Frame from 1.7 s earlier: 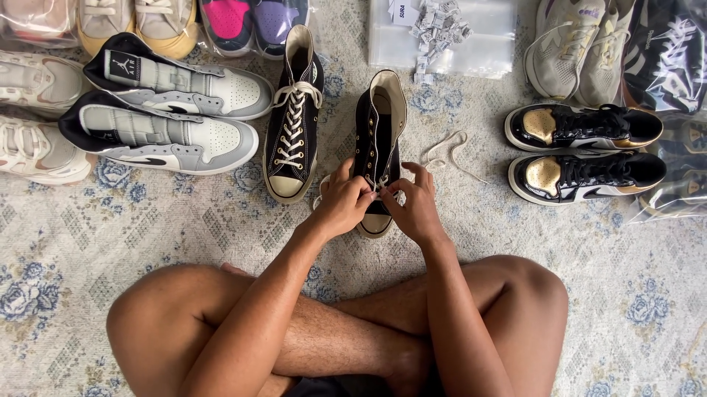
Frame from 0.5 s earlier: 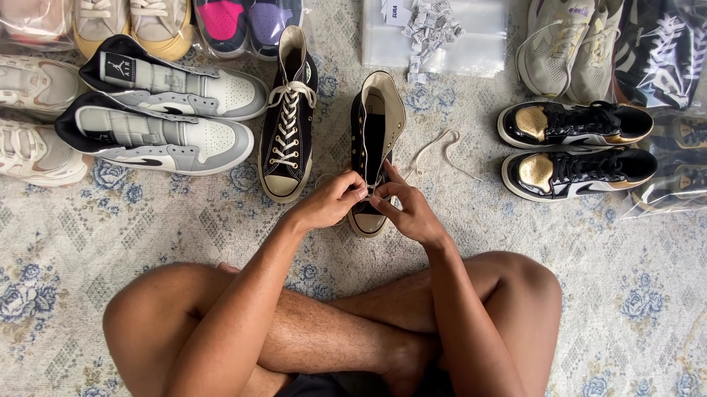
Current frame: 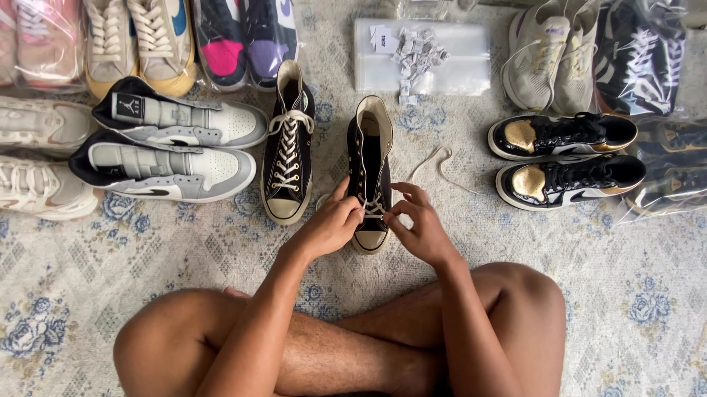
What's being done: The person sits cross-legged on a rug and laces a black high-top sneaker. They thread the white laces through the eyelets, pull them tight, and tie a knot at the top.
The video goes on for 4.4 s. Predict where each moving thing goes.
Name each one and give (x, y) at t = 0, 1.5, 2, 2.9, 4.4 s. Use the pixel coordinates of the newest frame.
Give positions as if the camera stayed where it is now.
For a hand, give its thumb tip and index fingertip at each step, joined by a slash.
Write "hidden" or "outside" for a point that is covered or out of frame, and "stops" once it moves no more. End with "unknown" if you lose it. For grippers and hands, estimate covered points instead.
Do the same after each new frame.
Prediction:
white shoelace: (373, 210) (402, 249) (390, 228) (365, 222) (384, 220)
partly laced black high-top sneaker: (370, 173) (407, 222) (407, 222) (379, 179) (389, 173)
left hand: (362, 215)/(361, 222) (407, 213)/(405, 225) (405, 193)/(403, 196) (399, 198)/(401, 219) (384, 256)/(381, 284)
right hand: (388, 220)/(390, 223) (419, 240)/(413, 250) (392, 257)/(390, 246) (370, 201)/(386, 183) (391, 183)/(387, 178)

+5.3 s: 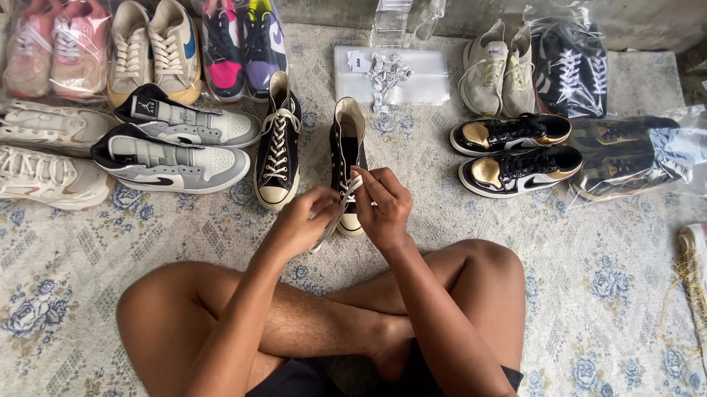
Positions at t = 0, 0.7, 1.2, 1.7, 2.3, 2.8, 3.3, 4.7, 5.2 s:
white shoelace: (348, 193) (354, 194) (346, 198) (352, 192) (382, 186) (371, 210) (365, 241) (328, 203) (329, 204)
left hand: (342, 211)/(341, 200) (353, 183)/(359, 182) (324, 194)/(328, 193) (317, 200)/(320, 197) (299, 224)/(299, 232) (295, 258)/(294, 263) (321, 281)/(320, 281) (319, 206)/(325, 206) (318, 204)/(323, 207)
right hand: (357, 173)/(355, 166) (359, 179)/(353, 175) (357, 183)/(352, 180) (377, 176)/(372, 175) (467, 143)/(452, 147) (486, 143)/(475, 144) (431, 154)/(424, 155) (323, 210)/(320, 230) (319, 211)/(325, 236)

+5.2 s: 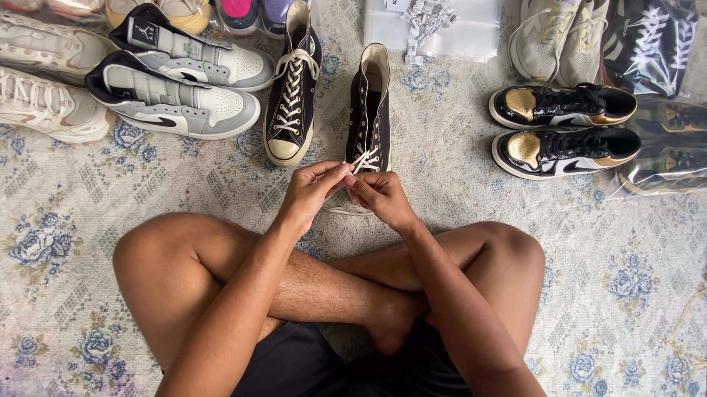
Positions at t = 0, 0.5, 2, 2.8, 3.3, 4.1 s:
white shoelace: (359, 167) (360, 163) (306, 171) (367, 170) (366, 174) (345, 149)
left hand: (347, 166)/(352, 168) (346, 169)/(351, 167) (113, 113)/(117, 104) (353, 179)/(357, 182) (354, 181)/(355, 192) (318, 125)/(322, 128)
right hand: (347, 175)/(350, 203) (350, 175)/(344, 188) (387, 199)/(383, 205) (377, 187)/(374, 200) (371, 187)/(367, 196) (362, 149)/(354, 150)

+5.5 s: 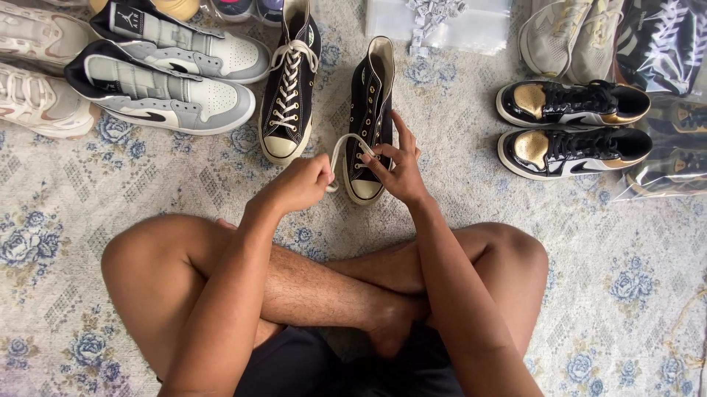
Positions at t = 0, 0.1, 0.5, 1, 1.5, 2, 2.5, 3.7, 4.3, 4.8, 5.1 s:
white shoelace: (348, 143) (353, 164) (361, 177) (364, 173) (366, 173) (353, 203) (357, 194) (367, 163) stops
left hand: (323, 181)/(322, 189) (320, 195)/(321, 204) (341, 202)/(340, 206) (359, 223)/(357, 229) (359, 220)/(358, 223) (339, 200)/(338, 203) (359, 172)/(360, 180) (311, 140)/(309, 154) (331, 162)/(326, 168) (331, 158)/(327, 166) (338, 179)/(336, 189)
right hand: (362, 156)/(365, 154) (363, 172)/(372, 163) (371, 169)/(379, 172) (368, 174)/(369, 174) (367, 182)/(363, 191) (361, 191)/(362, 198) (364, 192)/(368, 210) (422, 153)/(429, 162) (405, 175)/(400, 176) (407, 170)/(406, 173) (403, 188)/(404, 195)

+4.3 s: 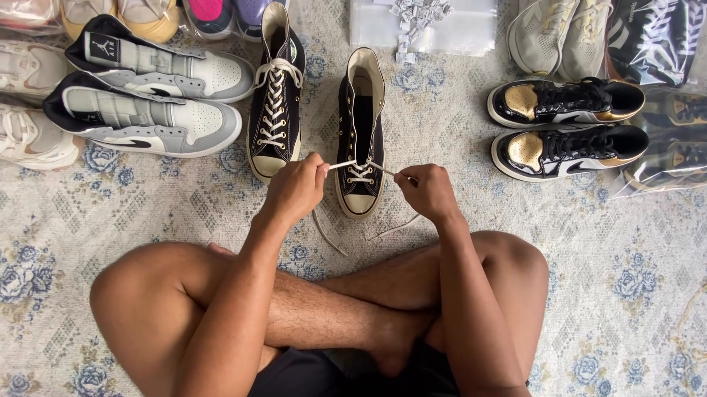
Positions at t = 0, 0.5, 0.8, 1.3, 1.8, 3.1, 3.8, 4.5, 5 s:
white shoelace: (359, 171) (359, 172) (359, 174) (357, 174) (366, 193) (377, 182) (373, 186) (369, 187) (362, 184)
left hand: (324, 169)/(319, 176) (323, 166)/(320, 174) (331, 187)/(330, 198) (323, 171)/(325, 182) (367, 213)/(365, 221) (357, 173)/(363, 171) (359, 186)/(367, 182) (358, 187)/(361, 182) (326, 191)/(330, 179)
right hand: (401, 180)/(396, 181) (402, 175)/(402, 178) (399, 194)/(400, 201) (400, 239)/(415, 244) (354, 176)/(354, 167) (368, 165)/(370, 161) (365, 180)/(367, 175) (359, 185)/(360, 181) (359, 186)/(360, 181)

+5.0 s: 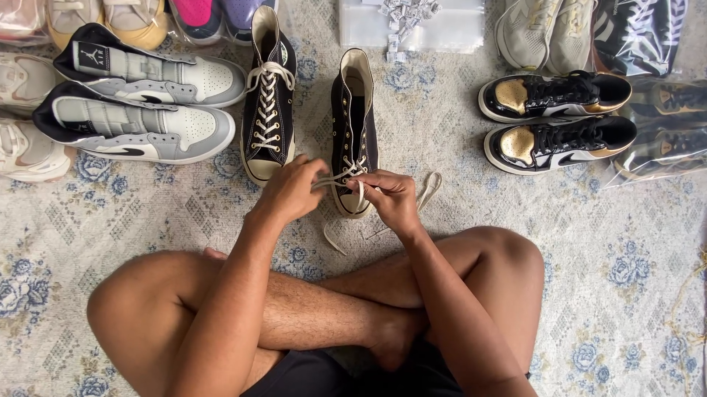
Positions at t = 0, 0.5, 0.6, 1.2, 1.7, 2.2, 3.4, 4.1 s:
left hand: (320, 191)/(323, 179) (321, 206)/(315, 208) (308, 213)/(303, 215) (318, 209)/(310, 215) (343, 191)/(341, 193) (316, 199)/(315, 212) (353, 183)/(365, 156) (358, 199)/(360, 178)
right hand: (352, 186)/(353, 181) (364, 182)/(365, 179) (364, 183)/(366, 180) (365, 180)/(366, 177) (362, 182)/(364, 179) (408, 147)/(405, 157) (374, 178)/(374, 163) (387, 163)/(384, 158)

